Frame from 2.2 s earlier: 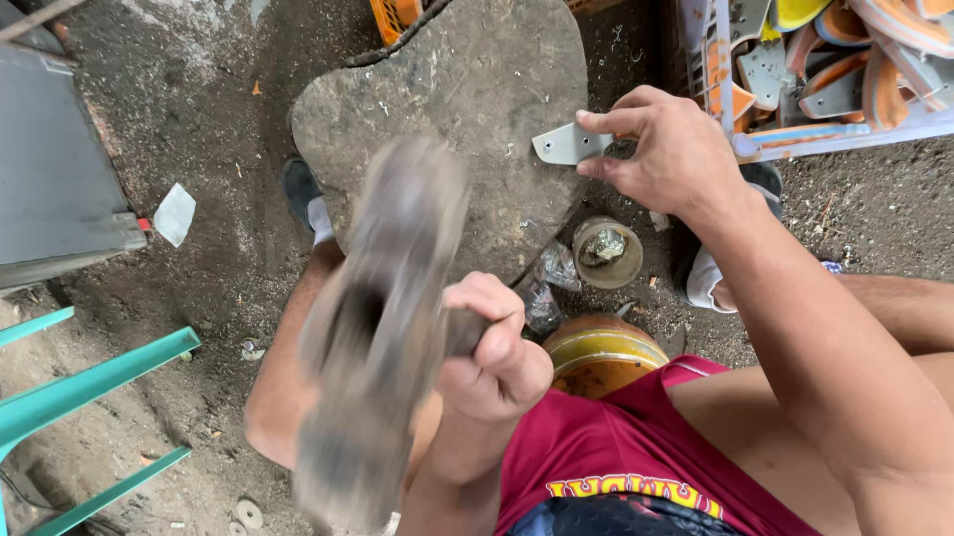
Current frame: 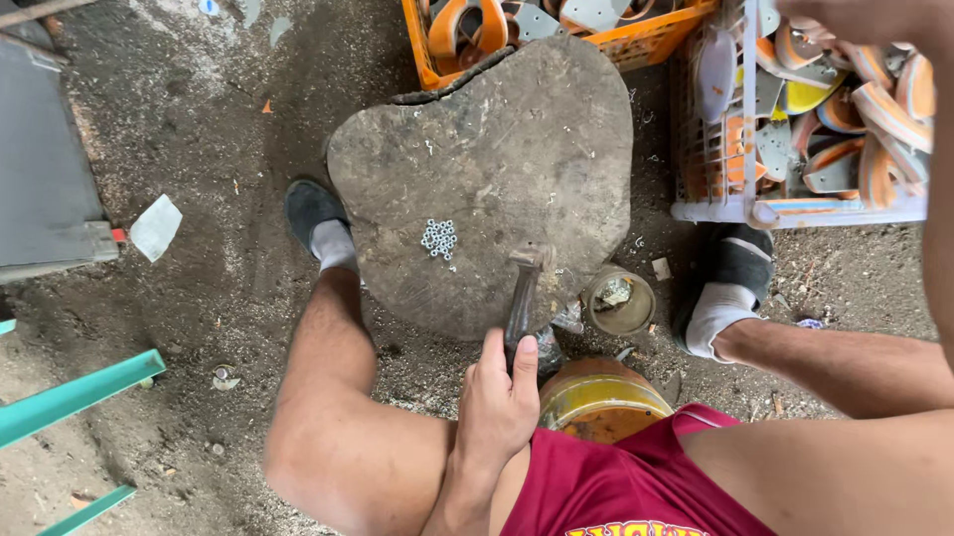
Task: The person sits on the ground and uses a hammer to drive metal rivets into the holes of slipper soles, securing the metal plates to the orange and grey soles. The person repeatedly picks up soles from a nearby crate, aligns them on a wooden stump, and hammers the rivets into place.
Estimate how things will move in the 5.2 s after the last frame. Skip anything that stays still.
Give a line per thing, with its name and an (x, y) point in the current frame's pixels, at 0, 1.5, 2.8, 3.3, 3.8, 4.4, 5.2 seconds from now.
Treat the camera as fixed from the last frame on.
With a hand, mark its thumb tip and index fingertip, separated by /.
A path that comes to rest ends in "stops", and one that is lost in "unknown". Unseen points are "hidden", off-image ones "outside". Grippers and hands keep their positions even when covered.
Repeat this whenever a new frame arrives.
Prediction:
metal hammer: (523, 290) (524, 294) (560, 280) (575, 216) (568, 243) (562, 242) (617, 260)
yellow and grey sole piece: hidden (596, 214) (601, 264) (601, 264) (601, 264) (624, 240) (687, 204)
left hand: (529, 338)/(522, 351) (534, 342)/(525, 350) (573, 292)/(543, 296) (577, 313)/(542, 289) (571, 291)/(543, 296) (569, 291)/(540, 296) (621, 299)/(601, 294)

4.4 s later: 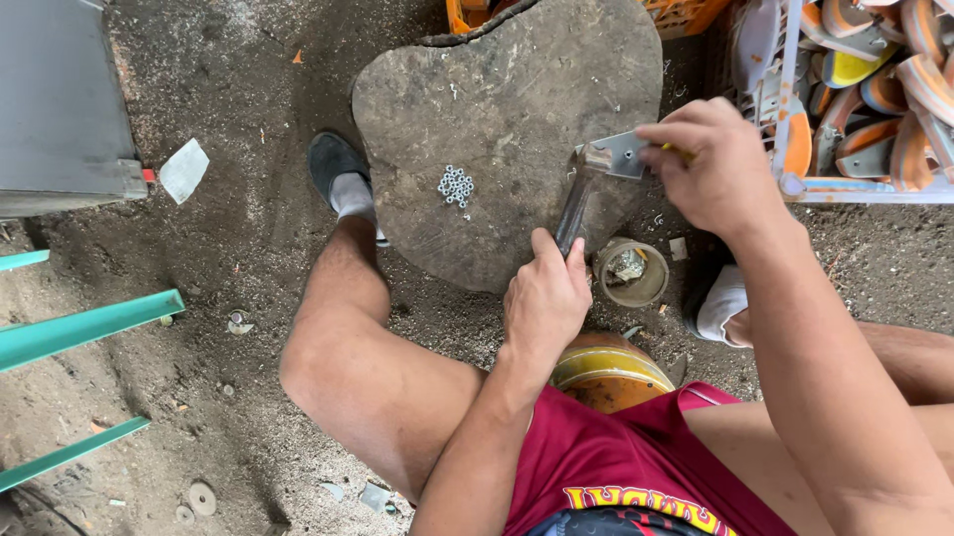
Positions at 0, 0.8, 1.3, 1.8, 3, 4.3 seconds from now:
metal hammer: (577, 194) (631, 203) (585, 252) (562, 200) (575, 154) (562, 186)
yellow and grey sole piece: (638, 153) (708, 137) (677, 141) (657, 147) (673, 154) (673, 154)
left hand: (580, 243)/(551, 249) (632, 243)/(611, 237) (626, 236)/(603, 239) (570, 242)/(547, 251) (561, 246)/(546, 234) (566, 232)/(542, 240)
right hand: (650, 157)/(646, 136) (686, 163)/(668, 127) (676, 157)/(666, 127) (684, 159)/(664, 127) (466, 164)/(452, 161) (615, 163)/(604, 153)

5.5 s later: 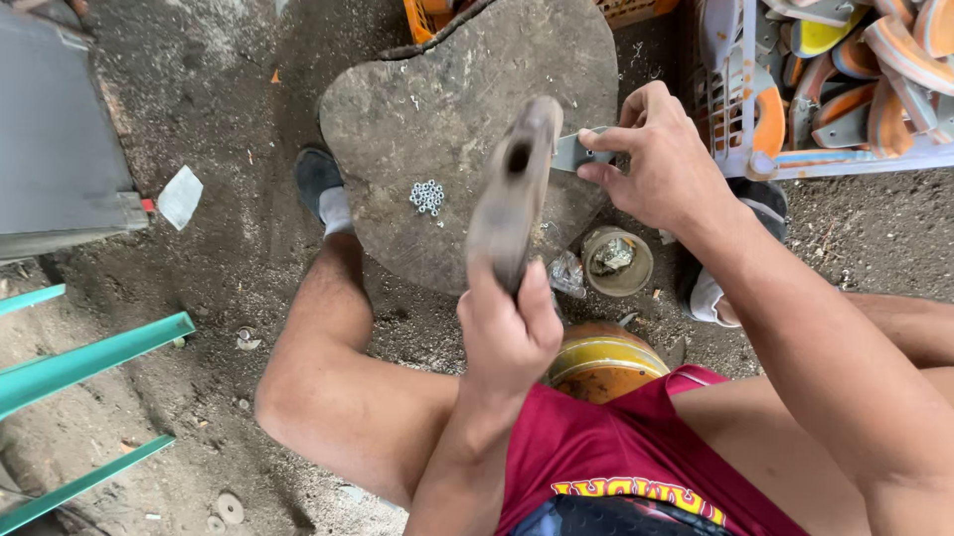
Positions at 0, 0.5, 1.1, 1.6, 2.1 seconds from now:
metal hammer: (511, 194) (493, 201) (503, 214) (507, 207) (530, 198)
orange and grey sole piece: hidden hidden hidden outside (609, 156)
left hand: (535, 280)/(524, 273) (513, 254)/(500, 258) (518, 255)/(506, 266) (522, 248)/(509, 259) (538, 247)/(522, 253)
right hand: (588, 180)/(585, 144) (593, 193)/(587, 146) outside (857, 45)/(873, 12) (627, 174)/(626, 136)

